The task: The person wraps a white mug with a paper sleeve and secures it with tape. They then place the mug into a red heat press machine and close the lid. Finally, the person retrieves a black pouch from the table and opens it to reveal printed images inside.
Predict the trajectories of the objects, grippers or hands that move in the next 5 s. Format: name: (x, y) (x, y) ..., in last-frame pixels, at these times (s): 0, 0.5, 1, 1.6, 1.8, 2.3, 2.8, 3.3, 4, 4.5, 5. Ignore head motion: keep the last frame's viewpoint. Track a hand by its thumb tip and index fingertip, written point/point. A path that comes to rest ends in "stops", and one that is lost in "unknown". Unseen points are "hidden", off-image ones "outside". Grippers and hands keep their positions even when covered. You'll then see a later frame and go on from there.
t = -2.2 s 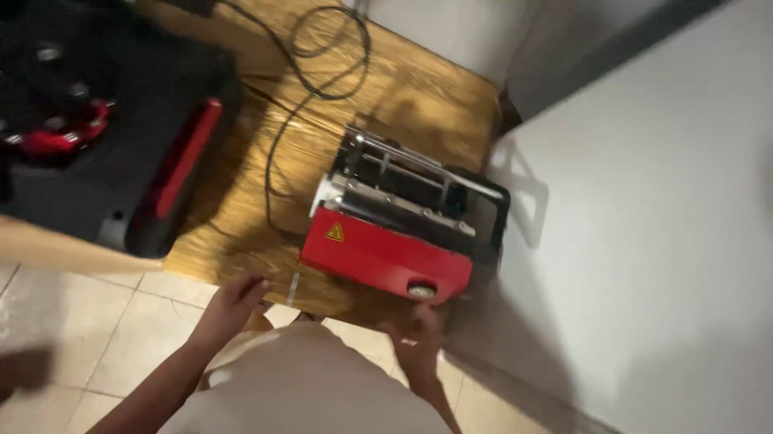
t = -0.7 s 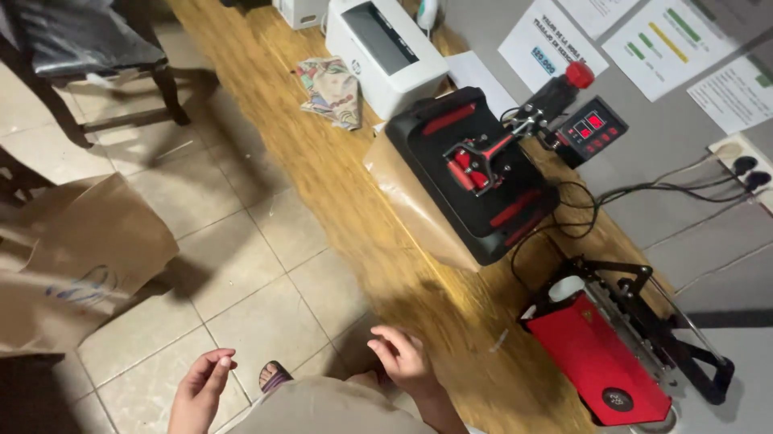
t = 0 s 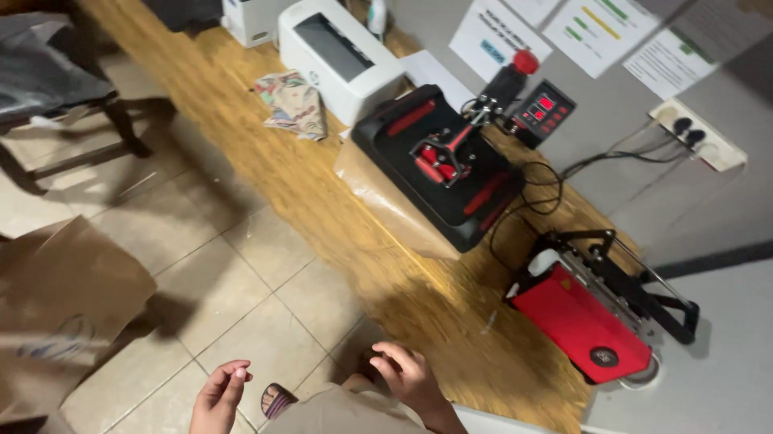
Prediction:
patterned cream cloth: (294, 104) (294, 104) (294, 104) (294, 104) (294, 104) (296, 104) (270, 71) (270, 124) (245, 237) (108, 180) outside
left hand: (242, 371)/(248, 363) (285, 339)/(288, 334) (361, 301)/(364, 299) (393, 276)/(394, 273) (361, 238)/(364, 232) (298, 114)/(290, 118) (268, 73)/(265, 62) (256, 136)/(262, 119) (216, 230)/(229, 221) outside/(47, 154) outside
right hand: (375, 361)/(375, 349) (414, 334)/(414, 325) (463, 299)/(459, 290) (476, 242)/(476, 228) (470, 242)/(471, 227) (451, 264)/(447, 260) (422, 238)/(426, 234) (333, 158)/(328, 149) (273, 191)/(266, 196) (115, 122)/(108, 138) outside

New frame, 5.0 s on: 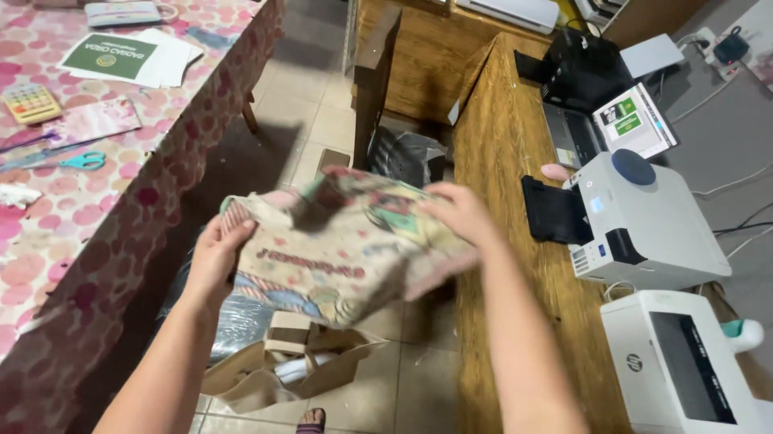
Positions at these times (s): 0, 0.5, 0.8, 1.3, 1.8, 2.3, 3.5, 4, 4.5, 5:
patterned cream cloth: (344, 247) (321, 201) (332, 200) hidden hidden hidden hidden hidden hidden hidden
left hand: (255, 222)/(245, 211) (329, 266)/(332, 219) (331, 270)/(325, 220) outside/(500, 418) outside outside outside outside outside outside
right hand: (421, 207)/(421, 192) (369, 330)/(369, 313) outside outside outside outside outside outside outside outside

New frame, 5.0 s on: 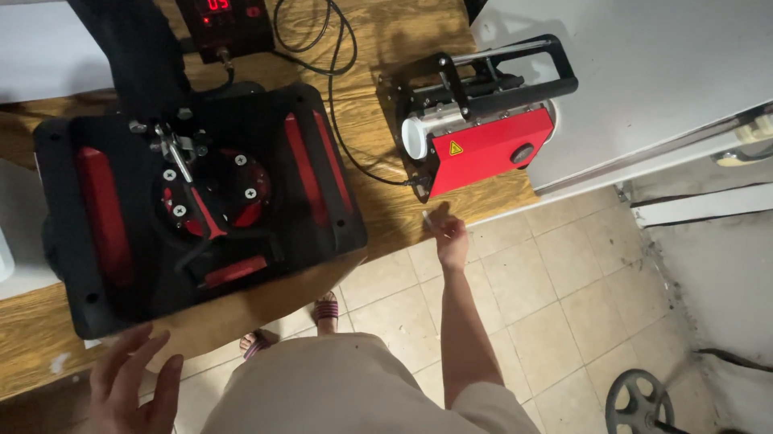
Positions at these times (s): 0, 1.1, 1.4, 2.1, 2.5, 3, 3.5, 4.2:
left hand: (177, 355)/(164, 337) (178, 361)/(167, 343) (179, 364)/(169, 344) (173, 366)/(162, 348) (282, 340)/(289, 314) (323, 309)/(327, 294) (318, 310)/(324, 299) (323, 327)/(330, 298)
right hand: (434, 224)/(446, 220) (426, 214)/(426, 201) (444, 206)/(441, 199) (438, 234)/(433, 223) (380, 276)/(377, 277) (336, 298)/(336, 298) (324, 304)/(322, 275) (369, 283)/(363, 286)

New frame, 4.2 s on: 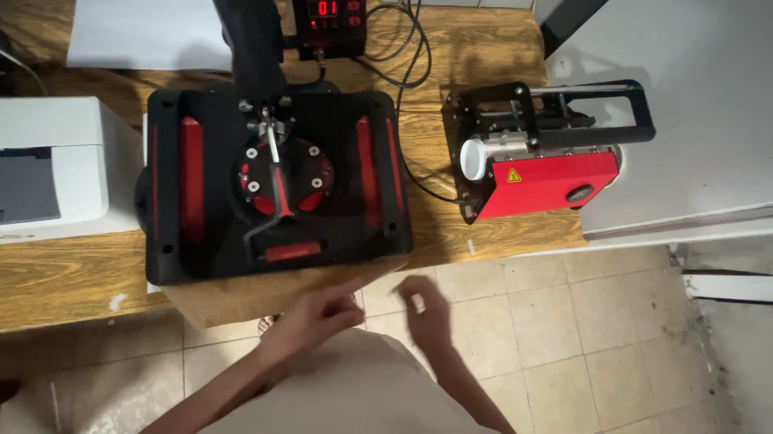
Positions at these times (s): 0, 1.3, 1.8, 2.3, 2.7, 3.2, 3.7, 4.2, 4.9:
black swing-arm heat press: (283, 181) (283, 181) (272, 183) (177, 203) (247, 183) (286, 167) (334, 140) (330, 126) (330, 103)
brown protective sheet: (266, 295) (266, 295) (266, 295) (266, 295) (266, 295) (266, 295) (221, 264) (220, 264) (189, 289)
black and white pouch: (143, 199) (143, 199) (143, 199) (143, 199) (143, 199) (143, 199) (143, 199) (143, 199) (179, 203)
left hand: (360, 319)/(370, 292) (200, 215)/(168, 182) (189, 202)/(168, 166) (186, 198)/(158, 166) (192, 204)/(161, 172) (227, 239)/(212, 208) (205, 274)/(202, 258) (238, 282)/(234, 264) (169, 219)/(124, 209)
right hand: (408, 286)/(401, 288) (355, 59)/(352, 22) (262, 274)/(272, 250) (233, 298)/(285, 275) outside (170, 157)/(183, 147) (303, 210)/(290, 187) (305, 204)/(293, 186) (305, 216)/(303, 195)

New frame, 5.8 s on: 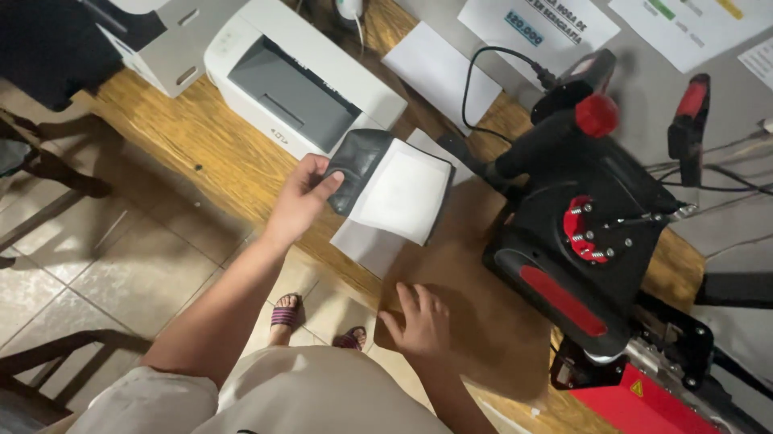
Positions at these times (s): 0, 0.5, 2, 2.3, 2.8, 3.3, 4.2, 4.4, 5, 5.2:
black and white pouch: (390, 186) (369, 197) (354, 228) (356, 230) (358, 227) (357, 229) stops
printed transfer paper: (408, 190) (403, 201) (384, 218) (386, 218) (388, 215) (387, 215) (395, 215) (396, 216) (408, 224) (419, 226)
left hand: (339, 174)/(328, 179) (330, 190)/(334, 173) (315, 230)/(324, 220) (316, 230)/(327, 225) (319, 231)/(326, 217) (322, 236)/(323, 209) (314, 231)/(329, 225) (310, 234)/(329, 227) (295, 237)/(325, 221) (289, 235)/(324, 219)
right hand: (384, 315)/(401, 286) (424, 287)/(431, 281) (377, 261)/(379, 254) (380, 258)/(382, 253) (368, 263)/(376, 254) (361, 249)/(362, 241) (390, 247)/(392, 240) (397, 248)/(398, 242) (430, 244)/(430, 240) (449, 242)/(447, 239)

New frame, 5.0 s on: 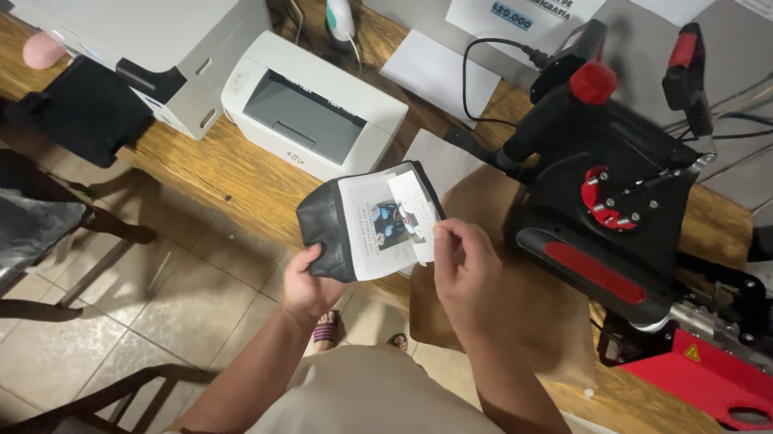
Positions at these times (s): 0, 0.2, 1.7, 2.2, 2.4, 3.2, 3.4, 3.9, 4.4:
black and white pouch: (362, 224) (361, 223) (350, 224) (318, 235) (273, 311) outside outside outside outside
printed transfer paper: (415, 212) (426, 212) (466, 183) (442, 188) (387, 209) outside outside outside outside
left hand: (317, 244)/(343, 226) (311, 242)/(341, 224) (285, 242)/(317, 217) (275, 268)/(281, 248) (259, 350)/(243, 326) outside outside outside outside
right hand: (439, 228)/(439, 224) (455, 222)/(454, 221) (525, 185)/(524, 181) (499, 179)/(499, 159) (425, 191)/(407, 190) outside outside outside outside

